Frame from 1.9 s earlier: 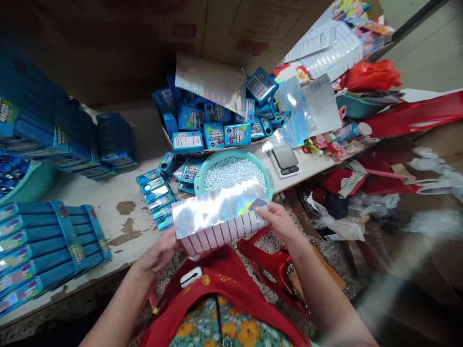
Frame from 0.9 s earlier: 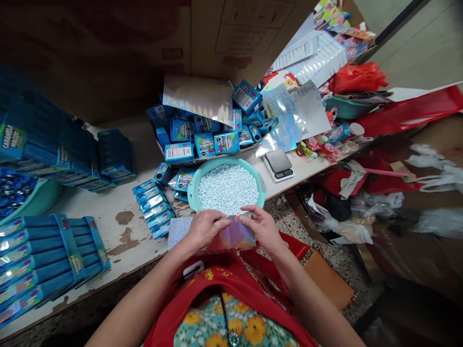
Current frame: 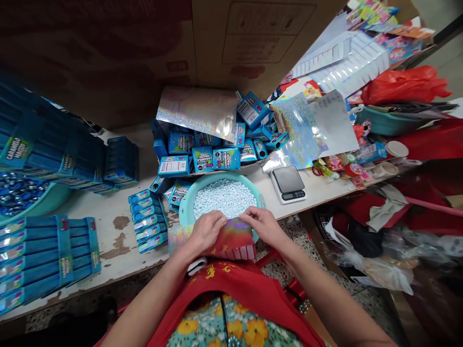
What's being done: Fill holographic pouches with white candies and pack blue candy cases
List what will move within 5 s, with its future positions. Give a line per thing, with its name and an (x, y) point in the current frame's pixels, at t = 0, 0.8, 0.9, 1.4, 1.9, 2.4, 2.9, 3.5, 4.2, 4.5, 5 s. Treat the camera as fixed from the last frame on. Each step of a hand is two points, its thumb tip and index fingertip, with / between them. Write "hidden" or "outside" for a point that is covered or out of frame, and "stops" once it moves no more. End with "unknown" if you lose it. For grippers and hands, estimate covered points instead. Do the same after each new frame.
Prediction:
holographic sticker sheet: (217, 239) (218, 239) (216, 240) (212, 239) (203, 242) (188, 248) (183, 248) (206, 230) (212, 223) stops
left hand: (226, 217)/(222, 229) (213, 224)/(207, 233) (211, 225)/(203, 234) (194, 224)/(188, 235) (181, 225)/(178, 237) (164, 229)/(167, 233) (158, 230)/(164, 229) (189, 202)/(188, 210) (227, 189)/(229, 191) (227, 187)/(227, 194) (230, 185)/(230, 189)
right hand: (239, 216)/(243, 223) (233, 213)/(237, 218) (232, 212)/(237, 218) (229, 210)/(234, 214) (200, 224)/(199, 220) (191, 223)/(194, 228) (182, 224)/(186, 227) (218, 202)/(220, 196) (233, 190)/(234, 188) (235, 193)/(233, 187) (237, 195)/(237, 196)

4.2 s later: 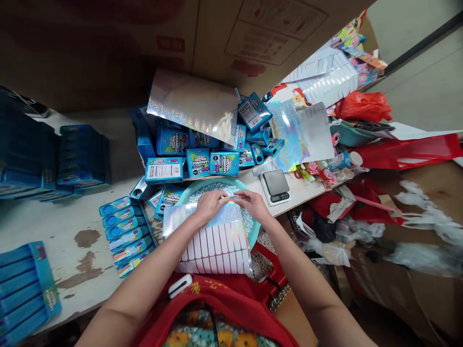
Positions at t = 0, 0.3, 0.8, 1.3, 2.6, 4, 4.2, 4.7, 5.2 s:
holographic sticker sheet: (211, 236) (211, 236) (210, 235) (202, 247) (200, 243) (208, 234) stops
holographic sticker strip: hidden hidden (237, 206) (205, 216) hidden hidden hidden hidden hidden
holographic sticker strip: hidden hidden hidden hidden hidden (235, 207) (211, 214) (102, 232) (111, 232)
left hand: (228, 198)/(227, 199) (227, 195)/(226, 202) (228, 192)/(227, 196) (201, 221)/(204, 228) (189, 205)/(193, 200) (222, 191)/(225, 183) (208, 218)/(210, 217) (83, 240)/(90, 235) (98, 237)/(102, 233)
right hand: (233, 199)/(233, 196) (235, 202)/(231, 195) (240, 205)/(239, 205) (208, 215)/(214, 213) (205, 222)/(200, 217) (241, 207)/(243, 208) (214, 214)/(218, 216) (111, 225)/(114, 227) (126, 221)/(120, 212)

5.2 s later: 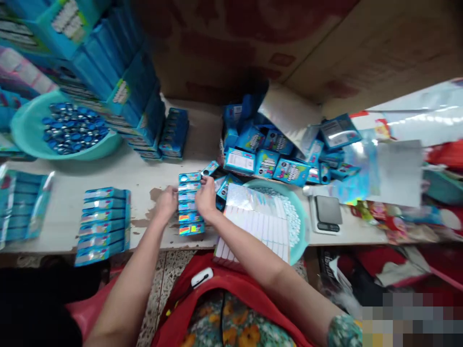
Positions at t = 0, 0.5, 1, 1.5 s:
holographic sticker sheet: (255, 227) (252, 227) (258, 229) (265, 231)
left hand: (176, 193)/(178, 192) (276, 196)/(271, 197) (279, 193)/(275, 198) (269, 206)/(267, 211)
right hand: (203, 189)/(202, 180) (275, 220)/(276, 213) (285, 211)/(284, 204) (278, 203)/(280, 204)

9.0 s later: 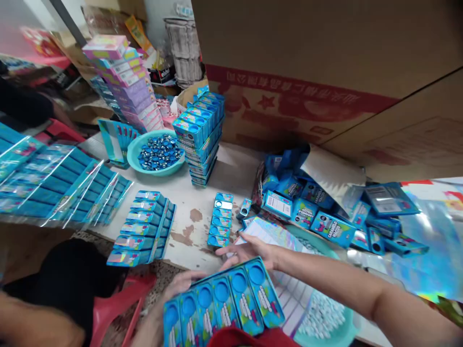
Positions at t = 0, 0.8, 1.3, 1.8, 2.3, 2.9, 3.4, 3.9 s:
holographic sticker sheet: (282, 265) (282, 265) (269, 263) (275, 267) (288, 277) (298, 291) (287, 290) (298, 289)
holographic sticker strip: hidden hidden hidden hidden hidden hidden (368, 280) (342, 282)
left hand: (190, 281)/(204, 273) (212, 200)/(221, 204) (202, 201)/(202, 200) (275, 247)/(278, 242) (320, 255)/(311, 255) (325, 249)/(318, 255) (312, 241)/(307, 242) (330, 276)/(321, 253)

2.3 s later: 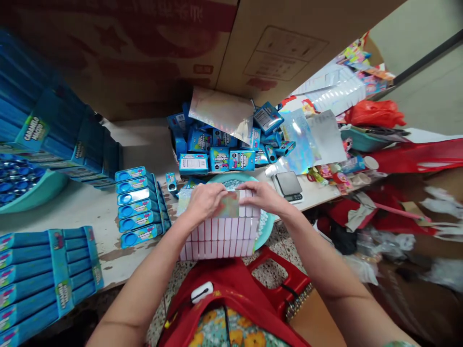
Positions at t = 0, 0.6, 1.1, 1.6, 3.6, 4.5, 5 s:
holographic sticker sheet: (218, 224) (239, 225) (237, 228) (235, 223) stops
holographic sticker strip: hidden hidden (259, 190) (246, 203) hidden (135, 258) (134, 247)
left hand: (227, 193)/(226, 196) (237, 184)/(237, 191) (233, 183)/(232, 185) (240, 203)/(233, 190) (108, 228)/(111, 219) (125, 263)/(131, 276) (125, 247)/(125, 263)
right hand: (240, 200)/(236, 194) (245, 190)/(240, 183) (266, 187)/(265, 188) (254, 201)/(256, 202) (168, 202)/(173, 201) (142, 252)/(147, 251) (138, 242)/(142, 242)

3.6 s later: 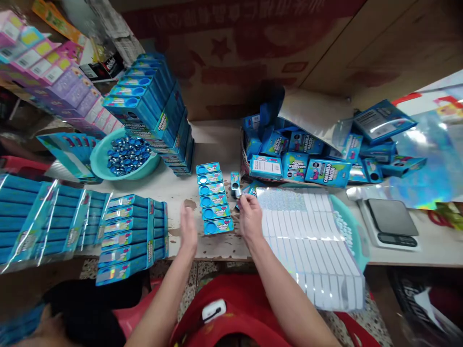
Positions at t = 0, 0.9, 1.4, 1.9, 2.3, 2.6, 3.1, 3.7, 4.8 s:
holographic sticker strip: hidden (212, 243) (208, 231) (209, 248) (208, 241) (208, 230) (208, 228) (216, 224) (216, 224)
left hand: (190, 208)/(189, 200) (206, 245)/(208, 259) (202, 229)/(199, 244) (199, 252)/(205, 250) (197, 244)/(200, 251) (197, 227)/(194, 240) (196, 228)/(191, 241) (226, 239)/(220, 218) (301, 196)/(297, 190)
right hand: (241, 198)/(242, 199) (221, 240)/(223, 240) (214, 229)/(216, 230) (217, 250)/(213, 251) (218, 239)/(217, 242) (217, 225)/(218, 228) (217, 224)/(216, 227) (263, 220)/(265, 211) (302, 229)/(301, 222)

